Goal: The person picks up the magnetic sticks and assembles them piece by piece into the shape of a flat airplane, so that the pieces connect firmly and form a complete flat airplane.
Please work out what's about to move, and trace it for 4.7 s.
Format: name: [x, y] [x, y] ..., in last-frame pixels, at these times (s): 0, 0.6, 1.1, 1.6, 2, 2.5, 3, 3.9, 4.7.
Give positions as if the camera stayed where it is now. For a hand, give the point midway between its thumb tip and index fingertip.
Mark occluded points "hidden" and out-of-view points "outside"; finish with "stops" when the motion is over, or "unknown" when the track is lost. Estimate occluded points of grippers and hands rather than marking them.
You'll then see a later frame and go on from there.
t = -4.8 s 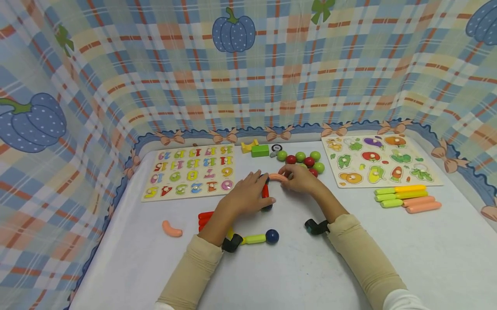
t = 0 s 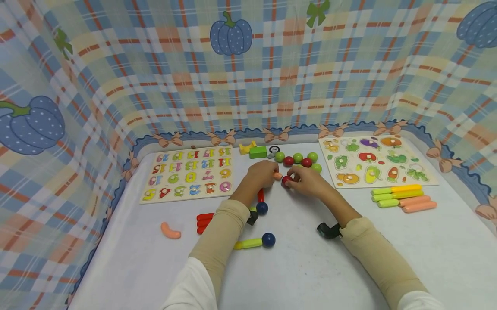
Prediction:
long orange-yellow magnetic stick: [407, 188] [407, 188] [401, 189] [397, 187] [393, 185] [380, 181] [365, 178] [294, 195] [286, 191]
short lime green magnetic stick: [381, 191] [381, 191] [381, 191] [379, 188] [376, 180] [386, 190] stops
left hand: [277, 177] [279, 177] [285, 179] [287, 180] [287, 180] [288, 179] [287, 180] [277, 177] [268, 179]
right hand: [289, 180] [328, 181] [399, 192] [393, 188] [389, 187] [393, 188] [358, 176] [291, 188] [287, 186]

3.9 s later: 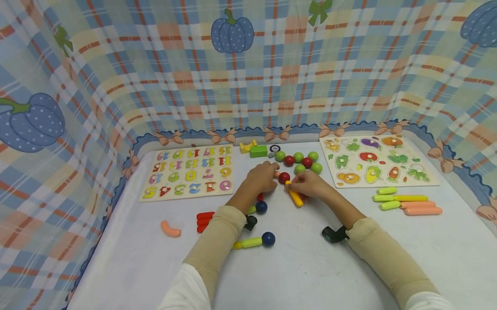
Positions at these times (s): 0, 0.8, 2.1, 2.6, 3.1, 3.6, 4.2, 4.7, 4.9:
red magnetic ball: [289, 160] [289, 160] [289, 160] [288, 159] [298, 172] [297, 208] [290, 207] stops
left hand: [278, 176] [268, 178] [273, 176] [288, 196] [287, 195] [286, 193] [287, 193] [289, 202] [286, 214]
right hand: [291, 187] [288, 185] [293, 163] [288, 161] [299, 171] [298, 206] [296, 207] [326, 201] [327, 202]

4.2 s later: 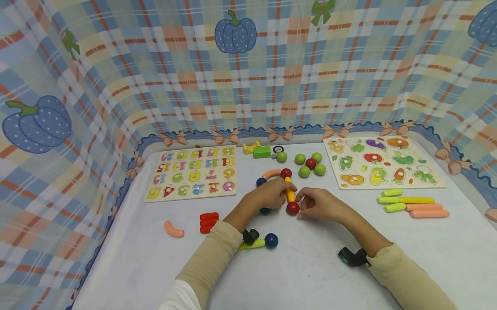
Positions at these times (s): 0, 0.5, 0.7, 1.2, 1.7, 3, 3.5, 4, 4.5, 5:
short red magnetic stick: [209, 215] [209, 215] [209, 215] [209, 215] [209, 215] [215, 208] [271, 198] [279, 205] stops
left hand: [290, 194] [292, 203] [289, 215] [281, 258] [276, 273] [277, 279] unknown
right hand: [300, 208] [329, 202] [330, 203] [300, 199] [231, 208] [219, 205] [272, 198] [281, 207] stops

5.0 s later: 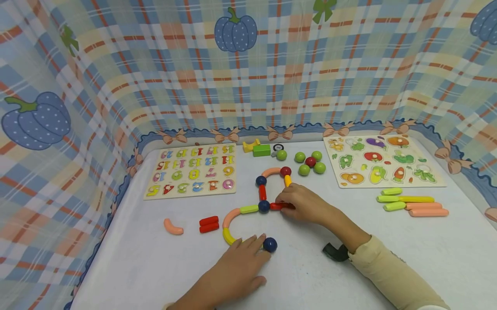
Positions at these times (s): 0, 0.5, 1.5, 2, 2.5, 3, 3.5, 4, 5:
short red magnetic stick: [209, 220] [209, 220] [209, 220] [209, 220] [207, 222] [215, 207] [269, 215] [281, 261] [270, 262]
left hand: [270, 267] [252, 247] [251, 245] [253, 262] unknown
right hand: [280, 208] [280, 208] [282, 208] [250, 205] [209, 220] [215, 208] [266, 211] [276, 244] [280, 217]

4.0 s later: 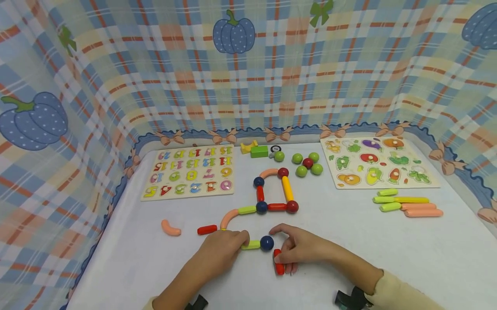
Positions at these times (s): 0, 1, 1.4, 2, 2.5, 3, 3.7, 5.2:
short red magnetic stick: [279, 262] [263, 262] stops
left hand: [248, 248] [247, 247] [246, 246] [243, 247] [242, 256] [242, 263] [240, 266] [267, 265]
right hand: [274, 244] [278, 218] [284, 207] [282, 206] [250, 199] [194, 214] [247, 175] [306, 169]

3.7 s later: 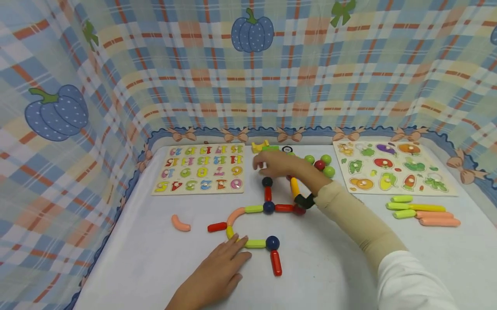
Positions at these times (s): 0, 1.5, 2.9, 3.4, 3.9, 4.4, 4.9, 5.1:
red magnetic ball: [319, 165] [321, 165] [277, 283] stops
pink curved magnetic stick: [179, 225] [179, 225] [179, 225] [179, 225] [178, 225] [217, 232] [266, 241] [294, 252]
left hand: [250, 266] [277, 266] [272, 270] [271, 292] [278, 308] [279, 307] [278, 307] [284, 307]
right hand: [258, 174] [318, 172] [281, 259] [228, 216] [185, 229] [188, 234] [263, 241] [293, 252]

